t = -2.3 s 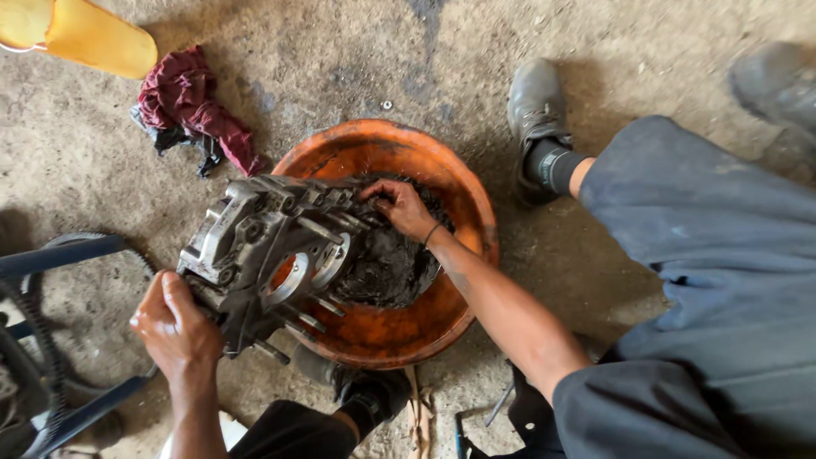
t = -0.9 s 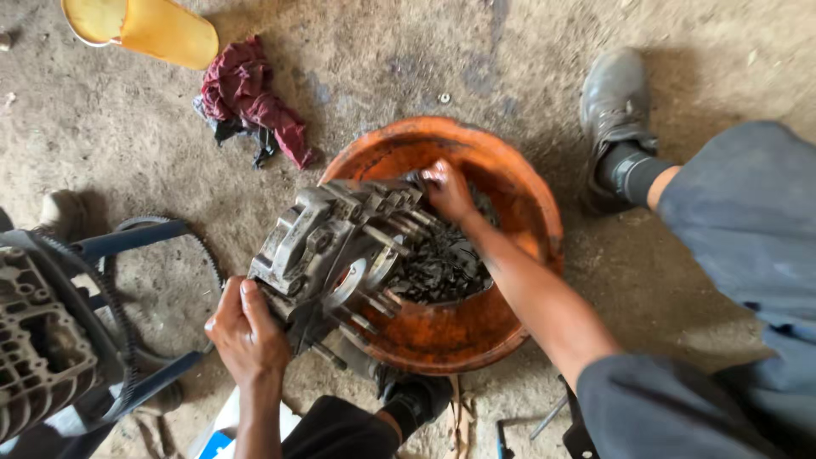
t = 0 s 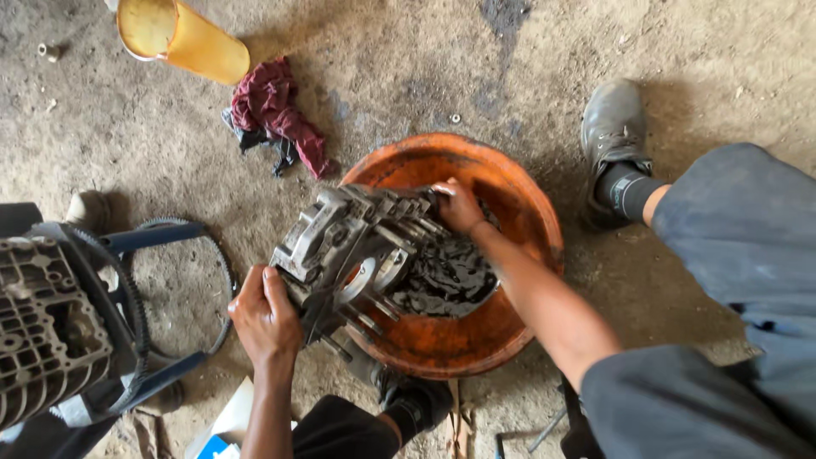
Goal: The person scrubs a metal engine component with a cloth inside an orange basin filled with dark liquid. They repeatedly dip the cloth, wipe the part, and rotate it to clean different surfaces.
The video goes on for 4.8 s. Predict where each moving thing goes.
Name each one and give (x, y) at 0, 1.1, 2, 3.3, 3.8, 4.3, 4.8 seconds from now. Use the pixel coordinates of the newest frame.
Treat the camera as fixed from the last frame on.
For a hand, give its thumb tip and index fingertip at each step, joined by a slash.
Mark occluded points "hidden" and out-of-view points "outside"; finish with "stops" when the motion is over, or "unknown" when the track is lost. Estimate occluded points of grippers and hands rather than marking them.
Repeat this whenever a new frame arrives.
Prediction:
metal engine casing with studs: (351, 255) (341, 268) (350, 274) (341, 272) (349, 273) (351, 274) (343, 283)
small dark wet cloth: (436, 199) (440, 206) (421, 205) (408, 203) (436, 209) (451, 232) (471, 252)
left hand: (268, 267)/(272, 290) (256, 291)/(269, 314) (274, 286)/(275, 307) (264, 293)/(272, 311) (269, 294)/(274, 311) (274, 275)/(277, 288) (280, 269)/(283, 281)
right hand: (442, 199)/(435, 194) (445, 220)/(438, 207) (422, 201)/(418, 196) (405, 202)/(400, 196) (443, 207)/(428, 191) (457, 250)/(443, 236) (470, 259)/(457, 244)

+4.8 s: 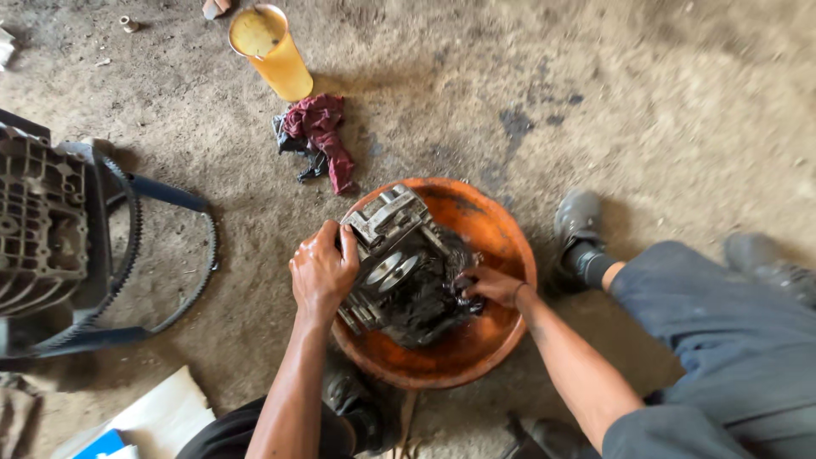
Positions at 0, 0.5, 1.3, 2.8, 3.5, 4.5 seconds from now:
metal engine casing with studs: (389, 258) (388, 254) (400, 237) (408, 244) (395, 249) (385, 254)
small dark wet cloth: (467, 291) (438, 197) (433, 190) (464, 247) (484, 263) (415, 181)
left hand: (345, 227)/(338, 240) (350, 225)/(345, 237) (357, 222)/(347, 236) (353, 229)/(343, 250) (359, 221)/(354, 226) (374, 206)/(373, 214)
right hand: (465, 296)/(455, 282) (439, 185)/(438, 190) (437, 178)/(431, 188) (469, 256)/(468, 246) (471, 289)/(460, 264) (393, 166)/(414, 157)

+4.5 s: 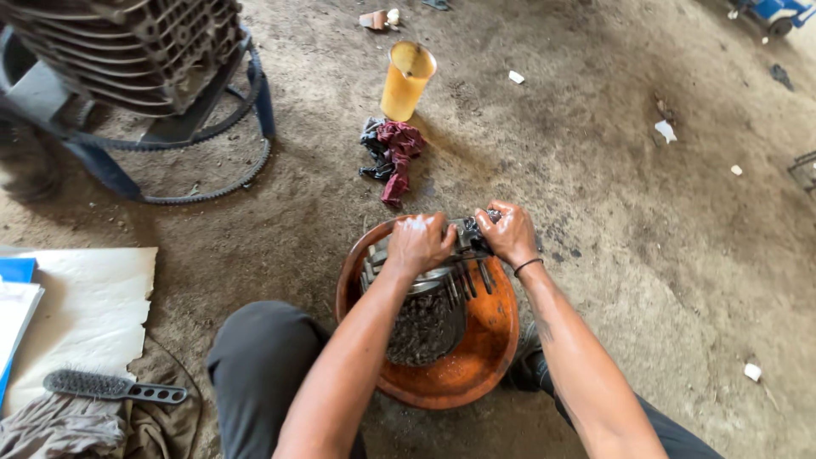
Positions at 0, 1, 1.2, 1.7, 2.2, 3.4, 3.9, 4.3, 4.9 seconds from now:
metal engine casing with studs: (427, 261) (423, 267) (428, 264) (430, 252) (440, 251) (433, 258) (421, 266) (433, 252) (433, 252)
small dark wet cloth: (479, 229) (472, 224) (481, 236) (429, 329) (421, 350) (476, 317) (443, 225) (404, 212) (396, 209)
left hand: (454, 224)/(438, 228) (436, 228)/(423, 226) (434, 227)/(424, 223) (436, 223)/(427, 220) (442, 222)/(431, 222) (442, 216)/(432, 224) (425, 231)/(424, 214) (411, 231)/(404, 218) (404, 246)/(395, 220)
right hand: (477, 209)/(489, 215) (472, 212)/(480, 221) (491, 217)/(482, 223) (439, 309)/(440, 316) (425, 341)/(426, 326) (463, 300)/(454, 297) (435, 226)/(439, 223) (406, 215)/(414, 210) (402, 215)/(406, 210)

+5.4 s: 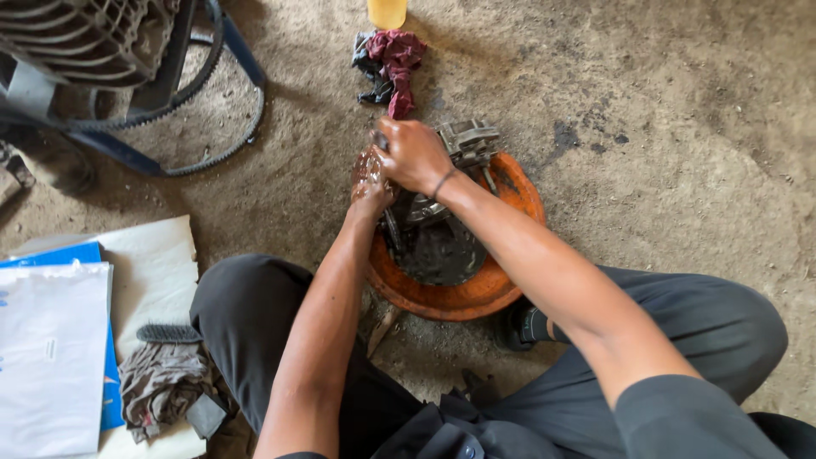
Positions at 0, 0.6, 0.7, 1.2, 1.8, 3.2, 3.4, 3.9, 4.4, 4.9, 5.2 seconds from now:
metal engine casing with studs: (440, 179) (440, 185) (444, 185) (457, 178) (458, 168) (431, 169) (437, 164) (458, 171) (453, 151) (449, 156) (449, 161)
small dark wet cloth: (380, 142) (479, 150) (489, 148) (497, 117) (480, 192) (473, 147) (477, 149) (473, 146) (493, 170) (485, 187) (486, 208)
left hand: (397, 163)/(387, 133) (422, 152)/(421, 133) (433, 158)/(436, 129) (449, 135)/(468, 109) (482, 116)/(445, 151) (449, 149)/(431, 152) (450, 166)/(425, 175) (493, 134)/(482, 127) (498, 122)/(487, 119) (486, 118)/(475, 124) (484, 123)/(471, 125)
right hand: (377, 146)/(388, 140) (466, 169)/(468, 135) (478, 174)/(474, 132) (513, 145)/(484, 99) (467, 203)/(468, 181) (484, 153)/(470, 147) (487, 153)/(477, 148) (487, 155)/(477, 132) (480, 195)/(490, 184) (485, 194)/(495, 183) (489, 209)/(498, 199)

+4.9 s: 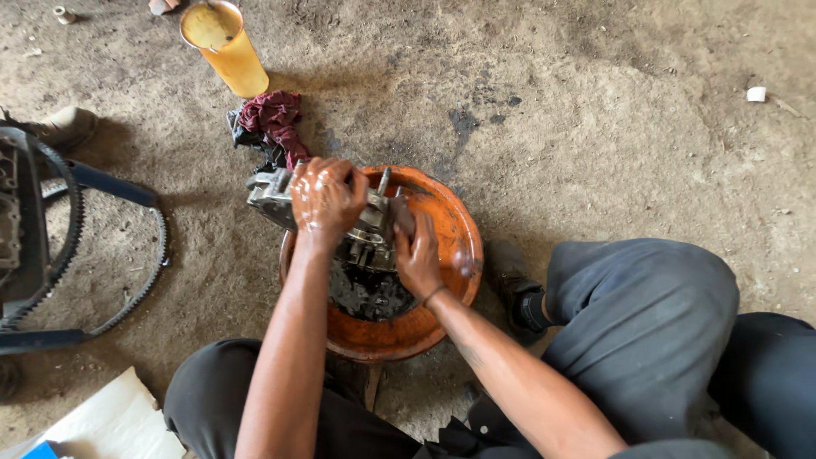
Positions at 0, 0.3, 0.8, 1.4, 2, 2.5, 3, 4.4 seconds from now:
small dark wet cloth: (400, 218) (415, 234) (408, 234) (430, 227) (415, 232) (418, 234) (420, 236) (425, 203)
right hand: (403, 224)/(408, 210) (417, 234)/(422, 220) (414, 237)/(419, 218) (434, 236)/(435, 219) (423, 240)/(424, 220) (414, 238)/(415, 224) (421, 236)/(425, 222) (413, 217)/(419, 210)

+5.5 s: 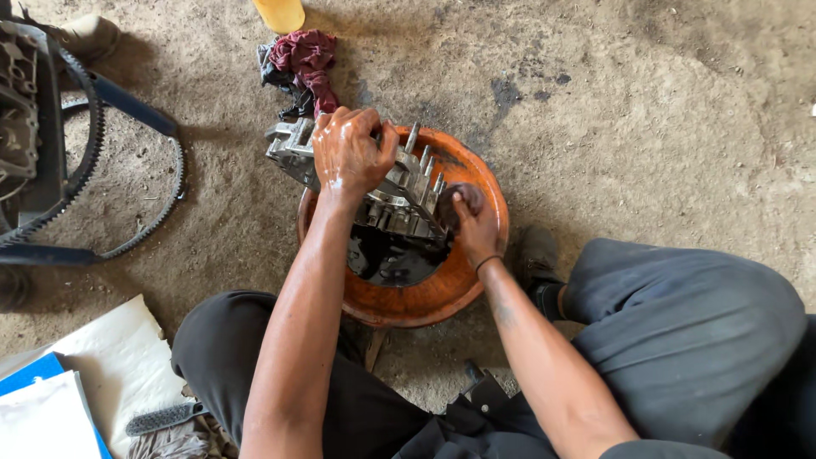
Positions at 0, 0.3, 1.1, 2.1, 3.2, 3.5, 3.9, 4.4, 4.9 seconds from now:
metal engine casing with studs: (361, 176) (364, 178) (362, 176) (365, 176) (369, 181) (369, 181) (372, 183) (379, 188) (372, 190)
small dark wet cloth: (456, 204) (449, 222) (444, 226) (447, 221) (443, 225) (449, 231) (438, 240) (452, 203) (448, 195)
left hand: (389, 123)/(378, 138) (390, 121)/(377, 135) (382, 119)/(373, 129) (363, 117)/(350, 129) (366, 124)/(350, 135) (362, 129)/(347, 142) (367, 134)/(354, 137) (388, 141)/(372, 149) (376, 141)/(344, 114)
right hand: (455, 197)/(459, 189) (447, 230)/(454, 217) (445, 227)/(448, 218) (457, 239)/(450, 223) (443, 221)/(437, 212) (450, 219)/(444, 222) (445, 227)/(433, 230) (448, 194)/(446, 195) (431, 195)/(443, 187)

